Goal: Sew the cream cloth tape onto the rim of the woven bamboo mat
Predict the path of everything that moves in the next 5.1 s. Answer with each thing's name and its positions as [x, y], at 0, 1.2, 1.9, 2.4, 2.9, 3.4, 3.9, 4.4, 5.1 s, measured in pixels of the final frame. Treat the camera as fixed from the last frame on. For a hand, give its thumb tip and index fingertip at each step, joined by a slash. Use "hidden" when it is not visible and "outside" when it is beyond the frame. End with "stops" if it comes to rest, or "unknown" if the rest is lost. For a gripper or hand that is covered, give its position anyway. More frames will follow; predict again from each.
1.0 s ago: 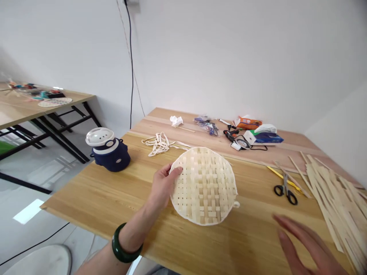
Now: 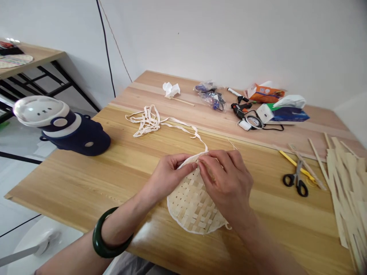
round woven bamboo mat: [198, 194] [197, 195] [193, 188] [198, 191] [198, 192] [200, 195] [192, 183] [200, 177] [199, 195]
left hand: [201, 164]/[205, 163] [196, 171]/[205, 163] [188, 160]/[189, 158] [182, 164]/[182, 159] [179, 170]/[182, 162] [179, 163]/[185, 162] [169, 164]/[169, 157] [169, 165]/[174, 169] [154, 148]/[177, 160]
right hand: [202, 161]/[200, 161] [206, 167]/[202, 172] unknown

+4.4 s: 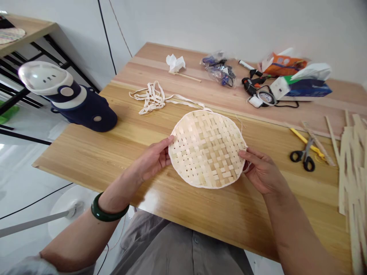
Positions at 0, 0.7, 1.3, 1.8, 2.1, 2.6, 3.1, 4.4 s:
round woven bamboo mat: [208, 149] [209, 158] [194, 153] [193, 161] [197, 162] [210, 148] [212, 140] [220, 141]
left hand: [177, 137]/[182, 142] [163, 114]/[185, 130] [169, 140]/[174, 138] [166, 149]/[173, 146] [158, 139]/[170, 135] [173, 146]/[184, 139] [182, 135]/[181, 122] [194, 144]/[198, 140]
right hand: [237, 152]/[235, 151] [250, 164]/[238, 161] [246, 148]/[242, 136] [231, 144]/[222, 138] [235, 145]/[230, 141] [247, 139]/[244, 137] [221, 172]/[210, 145] [271, 147]/[274, 142]

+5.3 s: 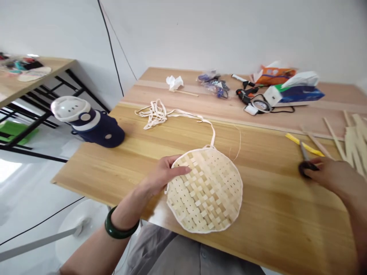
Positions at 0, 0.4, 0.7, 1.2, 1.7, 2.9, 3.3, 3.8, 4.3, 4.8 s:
round woven bamboo mat: [205, 190] [204, 187] [206, 188] [205, 187] [205, 189] [212, 185] [216, 189] [221, 191] [212, 198] [210, 200]
black-handled scissors: [312, 159] [313, 160] [302, 168] [219, 185] [219, 193] [269, 176] stops
left hand: [194, 169]/[196, 164] [193, 167]/[195, 165] [198, 165]/[198, 166] [196, 163]/[197, 166] [197, 163]/[199, 166] [205, 155]/[207, 160] [210, 159]/[211, 166] [215, 162]/[215, 162] [200, 162]/[201, 168] [202, 171]/[203, 170]

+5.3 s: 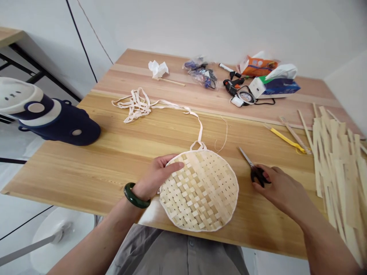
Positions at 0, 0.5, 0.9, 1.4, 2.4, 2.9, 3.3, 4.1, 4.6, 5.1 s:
round woven bamboo mat: [198, 190] [197, 189] [197, 188] [198, 191] [200, 190] [200, 189] [198, 188] [199, 195] [200, 198] [198, 202]
black-handled scissors: [254, 168] [249, 181] [198, 180] [202, 197] [206, 193] [204, 193] [198, 194] [210, 197] [211, 205] [207, 207]
left hand: [187, 165]/[189, 161] [188, 162]/[191, 160] [186, 160]/[192, 163] [187, 167]/[192, 164] [188, 169]/[193, 165] [187, 170]/[191, 166] [184, 170]/[188, 170] [186, 174]/[189, 174] [188, 177]/[193, 176] [186, 178]/[190, 179]
right hand: [255, 180]/[253, 169] [268, 193]/[238, 177] [211, 186]/[196, 183] [209, 202]/[194, 194] [216, 198]/[200, 203] [214, 197]/[198, 200] [207, 199]/[193, 199] [211, 205]/[204, 198] [219, 212]/[204, 213] [209, 217]/[202, 208]

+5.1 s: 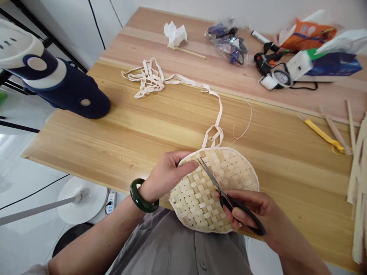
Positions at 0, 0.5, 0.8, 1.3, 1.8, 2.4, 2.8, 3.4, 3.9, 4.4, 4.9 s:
round woven bamboo mat: [214, 190] [215, 191] [215, 193] [216, 192] [211, 187] [217, 159] [231, 152] [221, 153] [230, 157] [233, 160] [238, 171]
black-handled scissors: [225, 198] [228, 198] [232, 197] [234, 196] [262, 184] [301, 137] [303, 135] [306, 137] stops
left hand: [202, 164]/[206, 166] [205, 165]/[208, 165] [206, 166]/[210, 166] [207, 166]/[212, 164] [202, 157]/[205, 157] [209, 122]/[208, 131] [222, 109]/[220, 121] [203, 110]/[205, 108] [212, 124]/[215, 119] [207, 122]/[216, 117] [205, 118]/[214, 119]
right hand: [226, 209]/[216, 197] [232, 209]/[217, 198] [243, 206]/[221, 205] [247, 201]/[223, 206] [257, 189]/[251, 175] [300, 142]/[304, 149] [300, 132]/[306, 140] [239, 132]/[230, 135] [256, 129]/[232, 123] [235, 120]/[213, 117] [236, 129]/[207, 120]

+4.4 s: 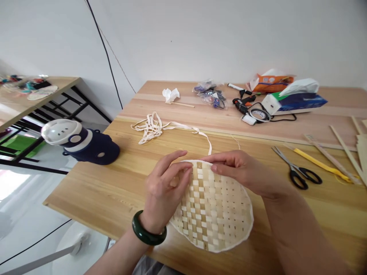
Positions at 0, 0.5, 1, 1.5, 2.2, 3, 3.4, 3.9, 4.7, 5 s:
round woven bamboo mat: [210, 205] [209, 219] [207, 216] [208, 216] [205, 216] [204, 224] [200, 219] stops
left hand: [188, 170]/[194, 166] [182, 170]/[187, 172] [179, 177]/[184, 178] [184, 171]/[188, 173] [185, 173]/[191, 174] [182, 178]/[187, 182] [178, 179]/[183, 181] [169, 178]/[173, 179] [185, 174]/[189, 175] [193, 173]/[196, 174]
right hand: [207, 169]/[192, 165] [204, 180]/[184, 171] [205, 178]/[187, 170] [206, 180]/[186, 169] [203, 177]/[189, 174] [200, 183]/[189, 183] [198, 182]/[188, 184] [202, 180]/[192, 180] [201, 177]/[190, 178] [234, 165]/[225, 162]

